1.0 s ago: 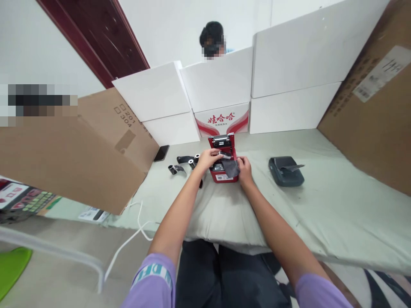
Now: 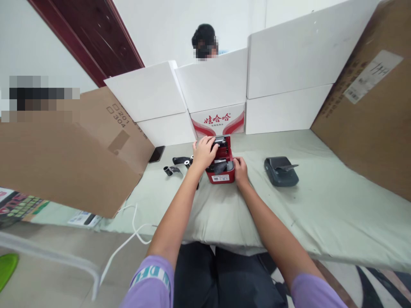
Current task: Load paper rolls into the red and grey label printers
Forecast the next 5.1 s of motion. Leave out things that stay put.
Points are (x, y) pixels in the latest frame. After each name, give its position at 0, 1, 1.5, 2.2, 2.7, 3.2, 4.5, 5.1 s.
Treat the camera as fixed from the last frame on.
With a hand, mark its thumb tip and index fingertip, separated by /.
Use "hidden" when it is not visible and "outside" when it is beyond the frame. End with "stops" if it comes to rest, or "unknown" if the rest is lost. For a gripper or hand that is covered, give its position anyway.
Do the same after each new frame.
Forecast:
red label printer: (221, 169) (221, 166) (232, 157) (251, 145) stops
grey label printer: (281, 172) (281, 172) (281, 172) (281, 172) (273, 174) (220, 174) stops
left hand: (217, 144)/(218, 138) (207, 162)/(208, 155) (234, 166)/(222, 149) (253, 150)/(235, 142) (279, 192)/(265, 158) (227, 188)/(217, 162) (229, 187)/(217, 166) (227, 187)/(217, 167)
right hand: (234, 159)/(233, 160) (234, 158)/(231, 158) (235, 167)/(234, 155) (264, 146)/(265, 140) (291, 165)/(285, 163) (235, 164)/(231, 161) (231, 166)/(233, 162) (230, 166)/(234, 158)

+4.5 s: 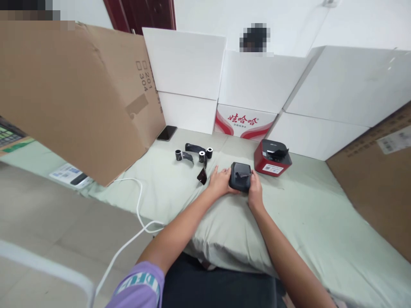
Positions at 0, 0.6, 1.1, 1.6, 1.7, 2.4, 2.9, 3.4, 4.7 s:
right hand: (253, 174)/(250, 169) (252, 173)/(254, 165) (250, 173)/(253, 168) (256, 173)/(256, 168) (257, 174)/(257, 168) (263, 174)/(257, 171) (258, 171)/(252, 165) (243, 173)/(244, 162) (244, 172)/(242, 170)

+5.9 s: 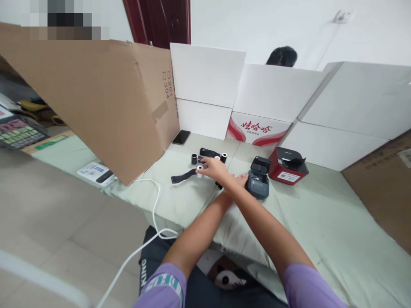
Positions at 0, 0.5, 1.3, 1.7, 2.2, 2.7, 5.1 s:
grey label printer: (258, 182) (261, 177) (258, 185) (257, 183) (259, 184) (259, 184) (316, 200)
black paper roll with white end: (223, 157) (230, 154) (276, 173) (263, 171) (262, 171) (265, 179) hidden
left hand: (250, 192)/(248, 175) (254, 198)/(249, 180) (255, 200)/(251, 178) (255, 199)/(251, 178) (252, 181)/(253, 173) (255, 190)/(260, 191) (241, 180)/(245, 168)
right hand: (200, 167)/(201, 161) (228, 159)/(226, 153) (280, 171)/(278, 167) (269, 172)/(267, 169) (270, 172)/(268, 169) (261, 176)/(262, 176) (302, 206)/(330, 197)

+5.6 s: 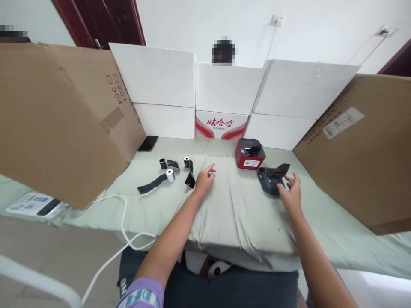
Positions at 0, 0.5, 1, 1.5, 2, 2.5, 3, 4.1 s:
red label printer: (250, 154) (250, 154) (250, 154) (251, 154) (243, 158) (221, 165) stops
left hand: (212, 175)/(214, 163) (212, 175)/(213, 163) (213, 172)/(215, 163) (240, 151)/(237, 148) (231, 155)/(231, 153) (209, 163)/(209, 160) (210, 163)/(209, 155) (211, 160)/(211, 153)
right hand: (277, 183)/(293, 172) (282, 180)/(282, 169) (283, 170)/(288, 157) (263, 154)/(266, 152) (242, 162)/(254, 155) (228, 170)/(235, 165) (231, 168)/(235, 160) (230, 167)/(232, 159)

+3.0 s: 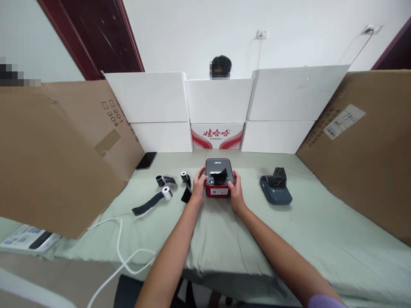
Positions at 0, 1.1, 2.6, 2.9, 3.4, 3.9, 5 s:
paper roll with dark tail: hidden (218, 174) (175, 169) (177, 170) hidden hidden (176, 171)
black paper roll with white end: (184, 176) (184, 176) (184, 176) (184, 176) (184, 169) (205, 156) (217, 176)
left hand: (207, 177)/(205, 168) (207, 174)/(207, 167) (178, 172)/(174, 168) (176, 167)/(175, 162) (186, 172)/(191, 167) (214, 161)/(213, 152) (220, 160)/(220, 165)

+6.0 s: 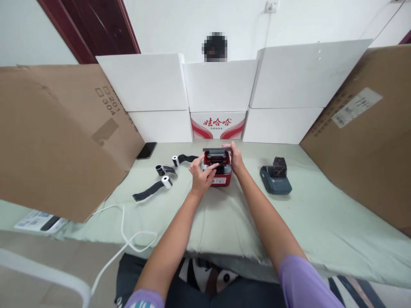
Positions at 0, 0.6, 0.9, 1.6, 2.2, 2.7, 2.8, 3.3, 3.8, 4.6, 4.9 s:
red label printer: (218, 169) (218, 168) (217, 168) (217, 167) (217, 167) (217, 167) (217, 167) (217, 166) (221, 164) (253, 148) (252, 148)
left hand: (213, 170)/(216, 164) (204, 162)/(207, 156) unknown
right hand: (230, 142)/(221, 146) (228, 160)/(226, 151) (228, 160)/(225, 151) (229, 161)/(227, 154) (229, 160)/(227, 154) (229, 160)/(227, 154) (229, 160)/(227, 154) (233, 160)/(230, 162) (223, 178)/(221, 164) (268, 151)/(269, 146) (286, 175)/(281, 172)

